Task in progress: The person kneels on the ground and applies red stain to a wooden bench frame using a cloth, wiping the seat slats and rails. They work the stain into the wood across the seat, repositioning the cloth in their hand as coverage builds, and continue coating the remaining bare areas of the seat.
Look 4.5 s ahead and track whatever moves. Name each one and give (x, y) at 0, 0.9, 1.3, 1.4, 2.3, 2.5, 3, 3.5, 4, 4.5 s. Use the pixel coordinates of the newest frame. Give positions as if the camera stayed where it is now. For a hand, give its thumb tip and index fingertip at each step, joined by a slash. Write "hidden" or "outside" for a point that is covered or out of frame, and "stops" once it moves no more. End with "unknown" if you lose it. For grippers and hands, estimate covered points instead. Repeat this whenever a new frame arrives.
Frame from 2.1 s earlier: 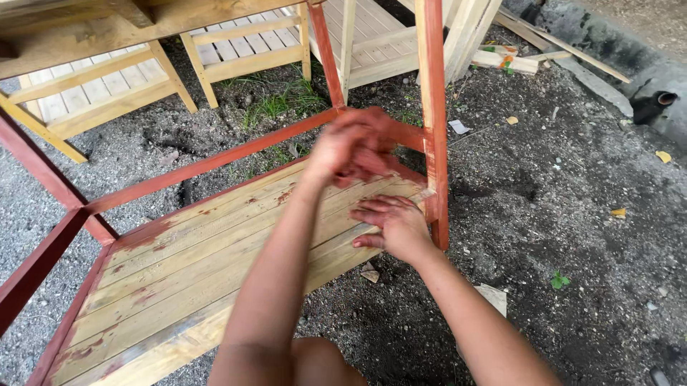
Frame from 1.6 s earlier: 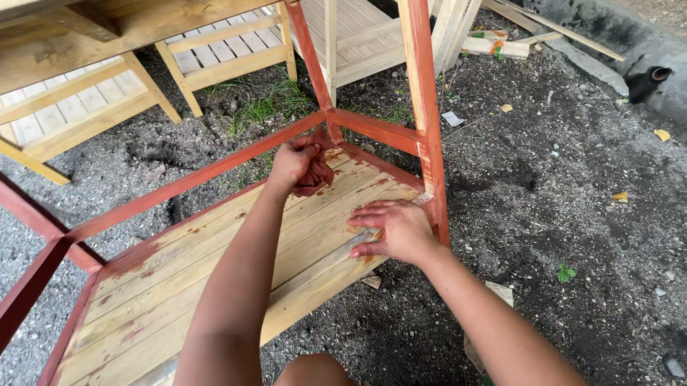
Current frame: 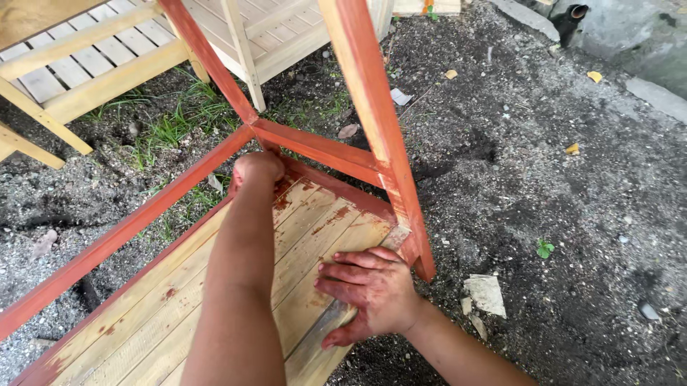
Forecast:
red-stained cloth: (274, 173) (137, 334) (385, 249) (440, 246) (418, 221) (462, 241) (404, 233) (406, 265) (432, 267) (428, 263)
left hand: (274, 172)/(269, 174) (160, 326)/(126, 320) (365, 231)/(369, 224) (424, 216)/(408, 215) (419, 181)/(407, 180) (456, 213)/(420, 208) (386, 202)/(389, 195) (435, 241)/(395, 205) (434, 242)/(423, 223) (426, 240)/(422, 219)
right hand: (321, 340)/(321, 283) (341, 338)/(336, 285) (485, 238)/(475, 236) (513, 221)/(499, 220) (454, 270)/(449, 260) (409, 286)/(412, 252) (450, 297)/(449, 278) (432, 293)/(432, 264) (408, 273)/(423, 242) (409, 267)/(419, 243)

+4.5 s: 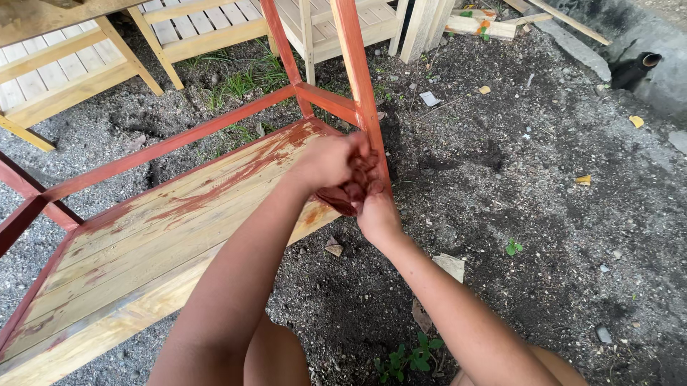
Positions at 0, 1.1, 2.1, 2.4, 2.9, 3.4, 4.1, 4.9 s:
red-stained cloth: (354, 182) (359, 197) (361, 178) (349, 168) (345, 109) outside outside outside
left hand: (355, 164)/(358, 152) (372, 175)/(374, 167) (372, 207)/(367, 155) (351, 175)/(338, 151) (357, 115)/(335, 109) outside outside outside
right hand: (358, 202)/(371, 188) (362, 203)/(371, 190) (361, 196)/(367, 184) (374, 174)/(378, 177) (393, 160)/(392, 155) (394, 99)/(393, 91) (373, 44)/(370, 21) (390, 38)/(387, 28)

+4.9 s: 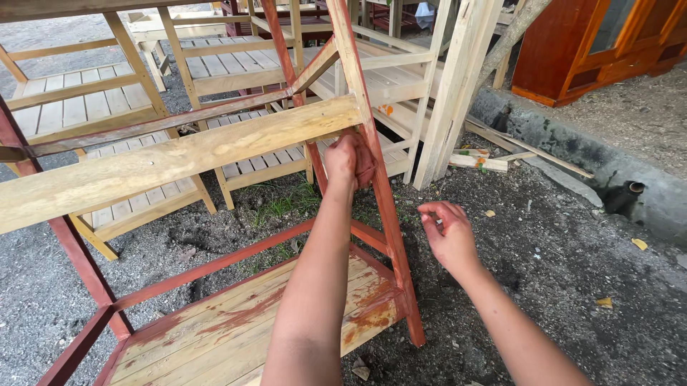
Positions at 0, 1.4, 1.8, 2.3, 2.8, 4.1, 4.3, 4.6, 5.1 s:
red-stained cloth: (361, 158) (353, 140) (357, 169) (371, 199) (348, 145) (373, 311) (359, 290) (364, 290) (391, 317)
left hand: (352, 134)/(357, 139) (377, 138)/(374, 137) (361, 152)/(364, 138) (396, 207)/(381, 196) (388, 150)/(371, 140) (381, 309)/(384, 298) (351, 286)/(359, 275) (350, 279)/(358, 260) (410, 317)/(403, 296)
right hand: (425, 217)/(422, 210) (420, 226)/(417, 215) (420, 229)/(416, 223) (417, 223)/(413, 219) (441, 232)/(436, 229) (445, 272)/(440, 269) (449, 277)/(444, 275) (454, 279)/(448, 277) (448, 287)/(443, 284)

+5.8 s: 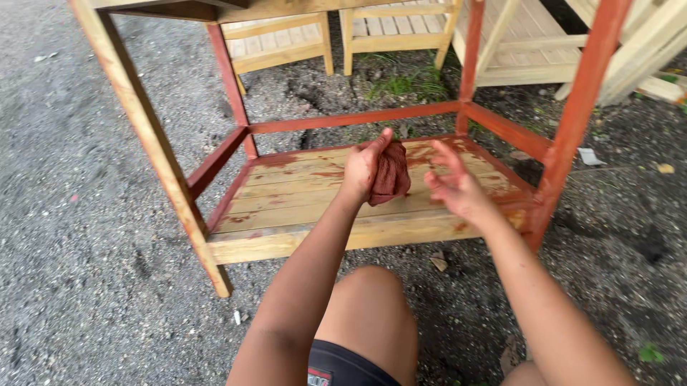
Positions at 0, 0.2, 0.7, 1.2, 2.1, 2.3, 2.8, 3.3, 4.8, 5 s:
red-stained cloth: (390, 173) (357, 174) (347, 154) (292, 166) (304, 128) (320, 123) (314, 103) (319, 131) (359, 141) (343, 146)
left hand: (385, 131)/(395, 147) (351, 140)/(355, 137) (341, 155)/(337, 159) (287, 164)/(264, 137) (283, 104)/(273, 97) (291, 85)/(288, 74) (297, 81)/(290, 42) (277, 95)/(262, 95) (376, 143)/(373, 138) (346, 148)/(345, 143)
right hand: (428, 175)/(437, 143) (360, 152)/(367, 141) (367, 128)/(371, 117) (299, 134)/(290, 140) (371, 97)/(375, 104) (344, 126)/(343, 126) (347, 121)/(352, 89) (337, 107)/(333, 113) (373, 178)/(378, 161) (375, 176)/(380, 159)

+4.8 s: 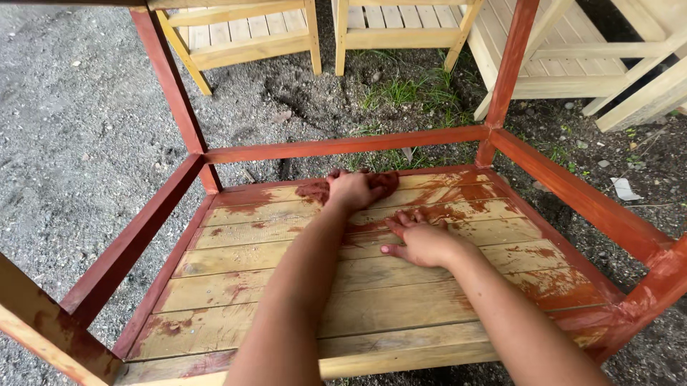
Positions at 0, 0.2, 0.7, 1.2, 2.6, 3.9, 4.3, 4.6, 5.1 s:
red-stained cloth: (360, 187) (338, 191) (256, 197) (362, 185) (335, 180) (393, 180) (331, 186) (233, 197) (448, 182)
left hand: (384, 192)/(379, 181) (342, 196)/(340, 185) (293, 183)/(277, 188) (367, 183)/(356, 187) (344, 177)/(338, 178) (408, 181)/(403, 178) (341, 183)/(329, 183) (265, 189)/(253, 189) (455, 188)/(455, 180)
right hand: (383, 253)/(388, 219) (385, 252)/(390, 218) (386, 250)/(391, 218) (393, 252)/(394, 220) (389, 250)/(393, 220) (390, 248)/(392, 220) (397, 249)/(397, 220) (457, 279)/(449, 250) (509, 297)/(505, 265)

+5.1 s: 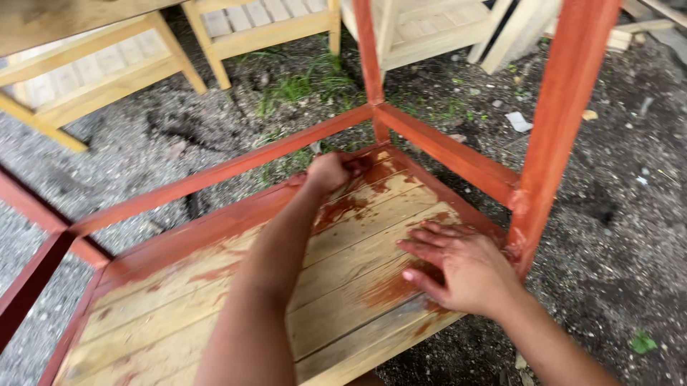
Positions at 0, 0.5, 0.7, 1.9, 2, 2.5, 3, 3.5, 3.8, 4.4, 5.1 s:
red-stained cloth: (350, 167) (317, 183) (229, 215) (314, 174) (344, 163) (365, 162) (161, 249) (335, 178) (398, 158) (285, 205) (290, 201)
left hand: (358, 172)/(357, 164) (310, 191)/(309, 190) (237, 219)/(238, 213) (325, 173)/(323, 176) (351, 165)/(349, 165) (360, 169)/(362, 162) (166, 250)/(163, 241) (343, 182)/(339, 175) (404, 164)/(405, 158) (287, 212)/(293, 209) (300, 202)/(292, 199)
right hand: (408, 275)/(402, 242) (407, 281)/(401, 248) (407, 277)/(400, 246) (408, 276)/(404, 250) (408, 278)/(404, 252) (408, 273)/(401, 250) (412, 267)/(402, 243) (413, 261)/(402, 239) stops

